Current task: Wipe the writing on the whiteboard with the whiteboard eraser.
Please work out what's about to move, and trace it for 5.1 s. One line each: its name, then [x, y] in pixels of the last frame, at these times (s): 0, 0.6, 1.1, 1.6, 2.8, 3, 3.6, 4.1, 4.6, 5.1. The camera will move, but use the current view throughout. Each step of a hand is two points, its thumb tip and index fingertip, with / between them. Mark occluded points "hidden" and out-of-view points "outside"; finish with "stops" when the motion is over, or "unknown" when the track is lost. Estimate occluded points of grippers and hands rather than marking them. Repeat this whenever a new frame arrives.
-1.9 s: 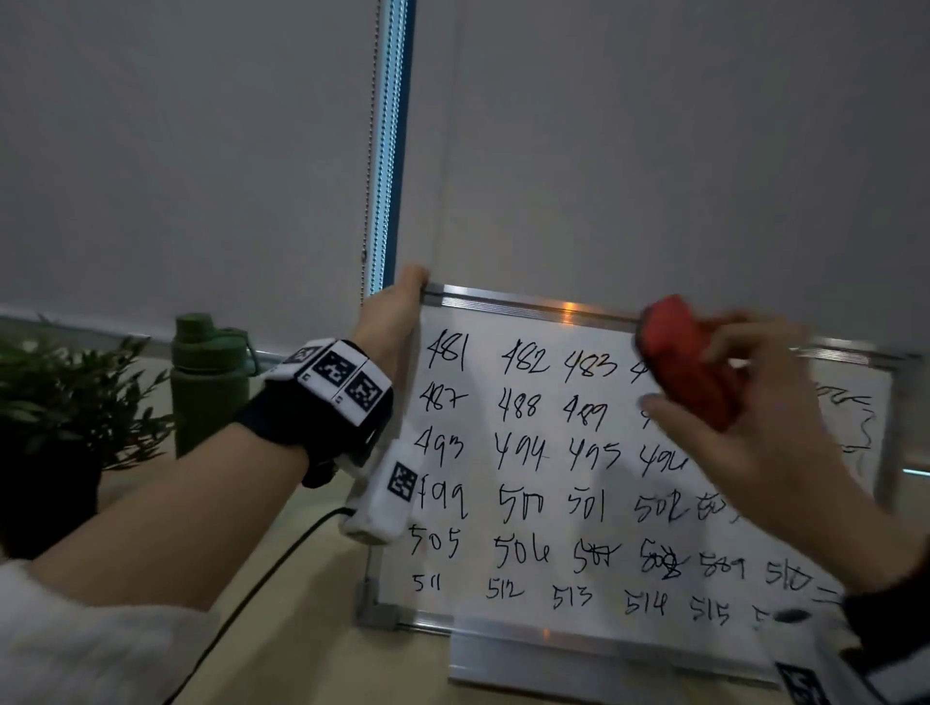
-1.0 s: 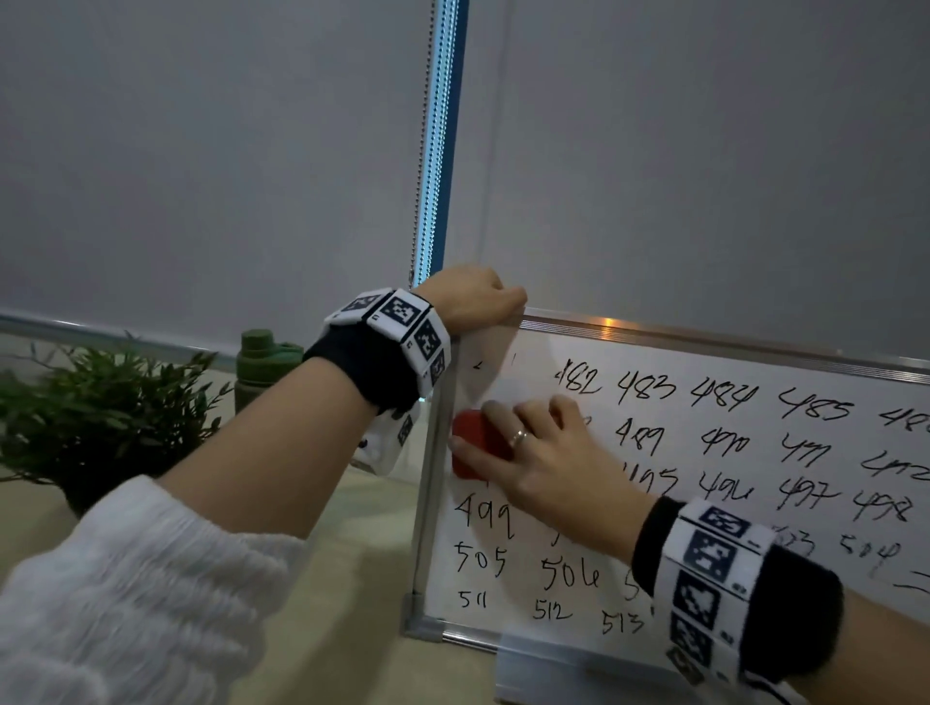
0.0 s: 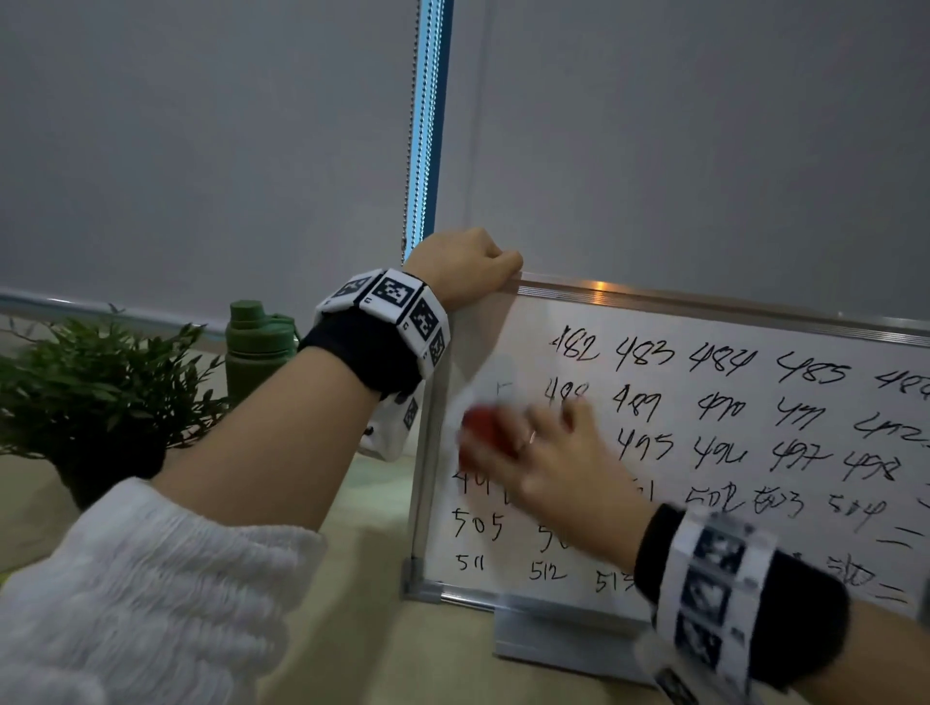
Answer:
red whiteboard eraser: [491, 438] [555, 345] [526, 404] [487, 542] [489, 540] [525, 437] [490, 429] [620, 355] [562, 385] [560, 411]
right hand: [507, 471]/[470, 418] [551, 372]/[540, 325] [537, 433]/[507, 391] [502, 557]/[468, 546] [496, 557]/[468, 544] [542, 462]/[505, 426] [489, 460]/[476, 405] [582, 373]/[616, 319] [533, 405]/[560, 350] [540, 429]/[548, 382]

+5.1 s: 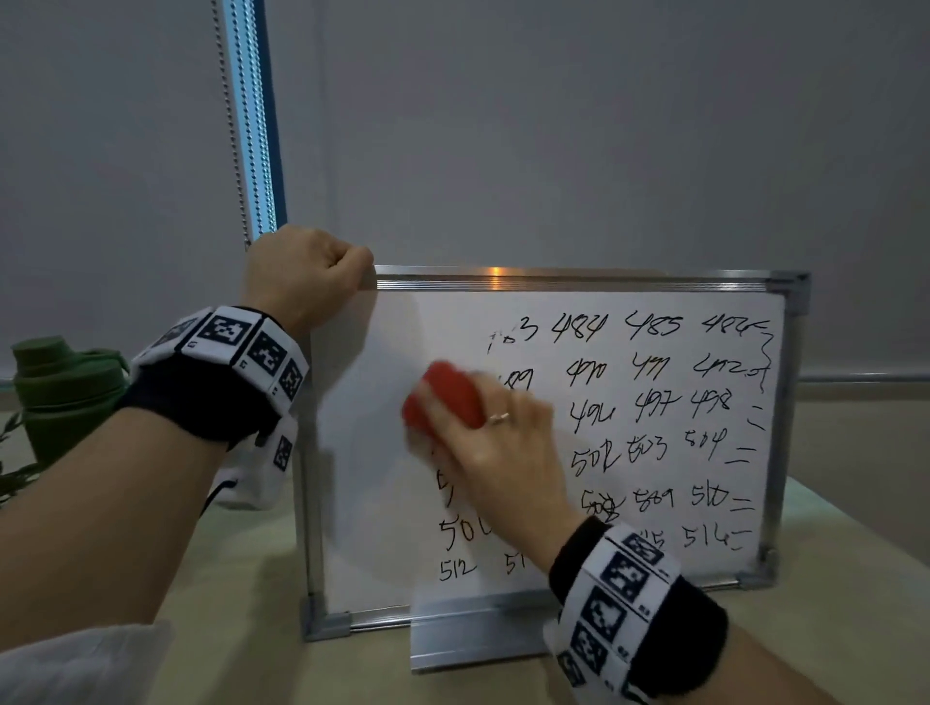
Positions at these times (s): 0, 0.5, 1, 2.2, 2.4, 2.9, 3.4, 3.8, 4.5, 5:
red whiteboard eraser: [443, 404] [540, 344] [474, 386] [444, 422] [476, 405] [521, 384] [447, 460] [494, 429] [519, 406] [518, 446]
right hand: [425, 427]/[426, 376] [500, 366]/[534, 304] [449, 414]/[459, 353] [437, 447]/[428, 397] [467, 430]/[456, 380] [492, 400]/[498, 351] [449, 475]/[428, 440] [485, 453]/[471, 408] [509, 430]/[494, 381] [507, 469]/[500, 420]

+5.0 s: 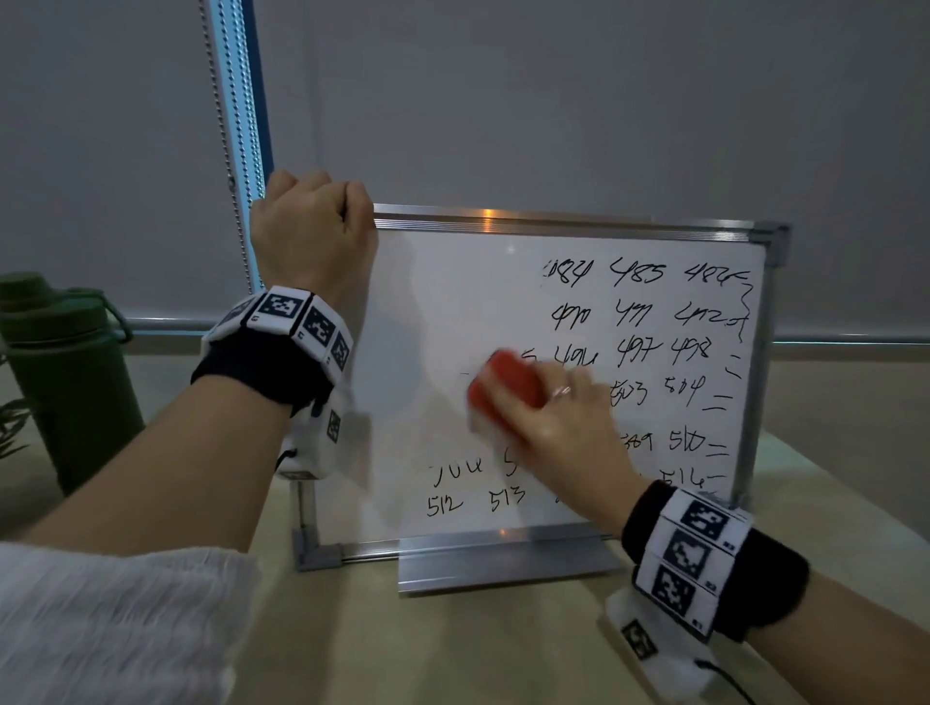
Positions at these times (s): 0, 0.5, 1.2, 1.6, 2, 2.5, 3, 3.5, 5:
red whiteboard eraser: [507, 391] [537, 417] [480, 457] [464, 501] [459, 484] [481, 388] [529, 462] [549, 502] [596, 280]
right hand: [496, 413]/[490, 365] [552, 426]/[510, 399] [506, 463]/[452, 462] [479, 522]/[440, 525] [478, 491]/[434, 499] [502, 413]/[448, 381] [553, 486]/[500, 466] [579, 512]/[527, 513] [554, 289]/[609, 226]

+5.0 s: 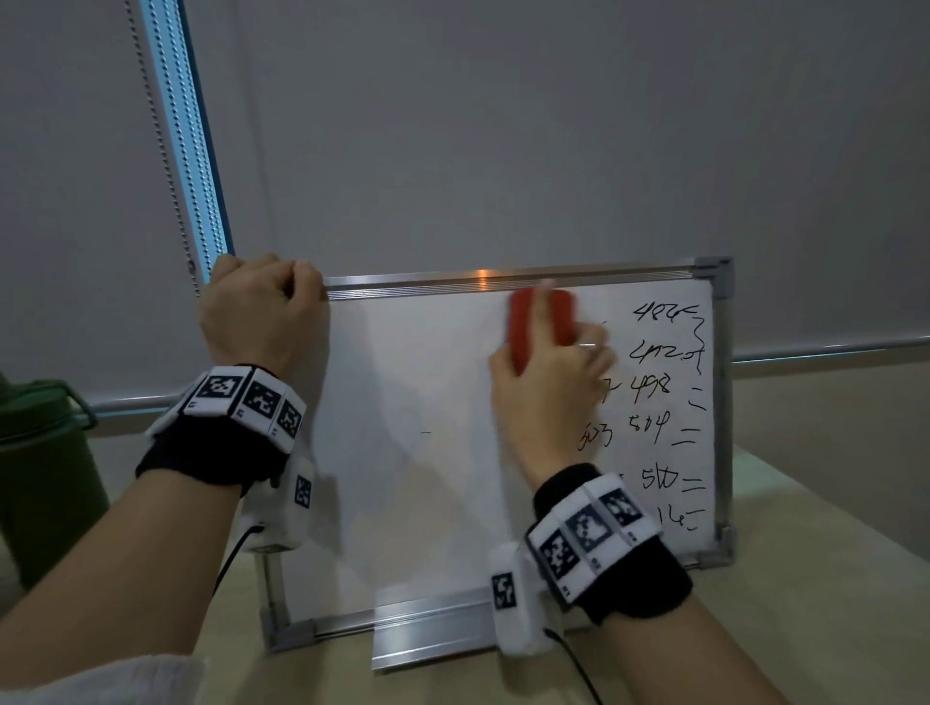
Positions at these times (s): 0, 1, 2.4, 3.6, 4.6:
red whiteboard eraser: [541, 329] [556, 331] [637, 389] [497, 411] [525, 383]
left hand: [294, 258]/[305, 294] [254, 265]/[260, 287] [250, 263]/[259, 282] [246, 267]/[249, 299] [248, 264]/[255, 276]
right hand: [502, 340]/[547, 278] [524, 329]/[584, 279] [644, 358]/[699, 365] [492, 390]/[561, 370] [516, 400]/[497, 370]

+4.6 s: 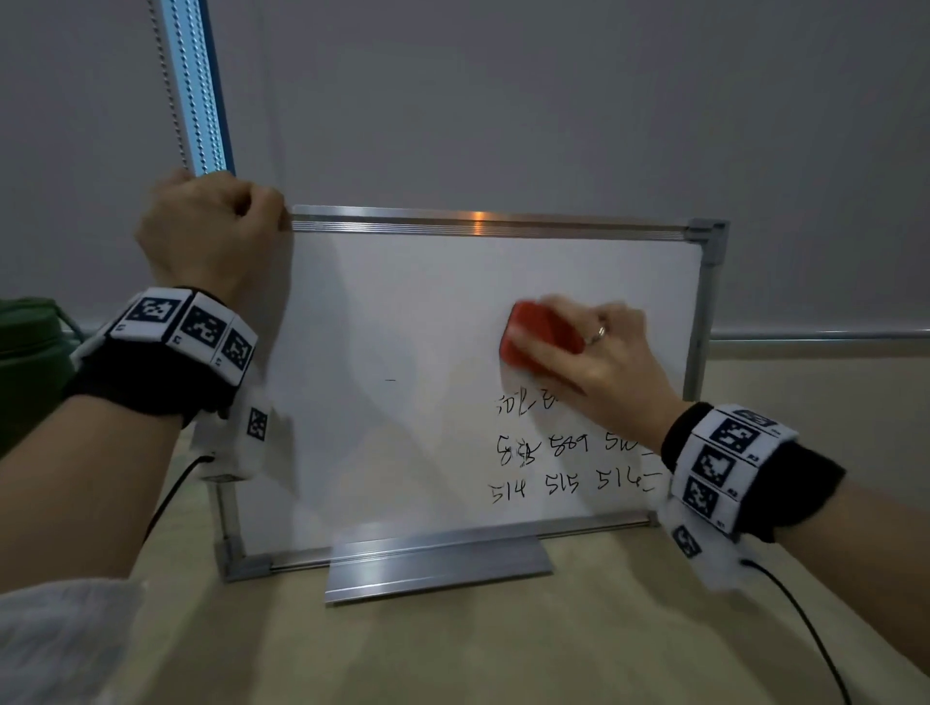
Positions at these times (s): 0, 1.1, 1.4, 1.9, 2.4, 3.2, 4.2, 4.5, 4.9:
red whiteboard eraser: [541, 339] [528, 376] [511, 430] [591, 318] [553, 358] [568, 346] [503, 230] [572, 358] [593, 344]
left hand: [258, 185]/[262, 202] [267, 189]/[267, 199] [265, 189]/[265, 204] [232, 173]/[216, 185] [240, 184]/[232, 205] [250, 196]/[238, 219] [429, 189]/[407, 222] [477, 194]/[455, 230] [470, 193]/[451, 231]
right hand: [529, 355]/[513, 322] [531, 394]/[497, 373] [523, 439]/[483, 432] [575, 334]/[560, 300] [546, 371]/[525, 348] [556, 360]/[542, 330] [492, 230]/[480, 161] [557, 388]/[558, 311] [588, 362]/[580, 308]

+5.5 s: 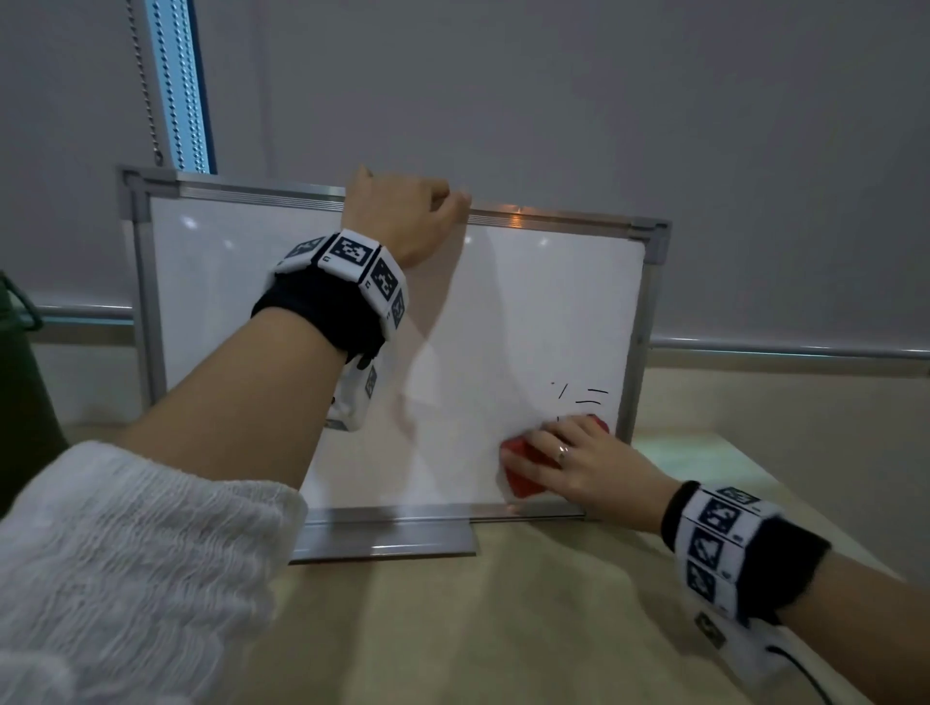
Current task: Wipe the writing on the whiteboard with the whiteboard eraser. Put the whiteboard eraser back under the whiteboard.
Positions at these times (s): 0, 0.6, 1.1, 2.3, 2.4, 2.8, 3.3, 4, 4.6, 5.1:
red whiteboard eraser: [542, 459] [579, 379] [587, 405] [551, 401] [558, 375] [547, 381] [544, 400] [488, 531] [376, 537] [377, 528]
left hand: [463, 178]/[437, 214] [460, 179]/[436, 215] [458, 183]/[433, 221] [460, 184]/[437, 217] [460, 187]/[439, 217] [458, 184]/[436, 217] [459, 184]/[436, 219] [449, 184]/[435, 216] [243, 162]/[236, 183] [199, 145]/[220, 173]
right hand: [554, 460]/[510, 440] [576, 397]/[565, 348] [595, 422]/[570, 374] [567, 453]/[572, 391] [558, 418]/[584, 367] [533, 412]/[558, 356] [561, 453]/[562, 396] [487, 575]/[456, 474] [370, 573]/[360, 527] [511, 383]/[507, 369]

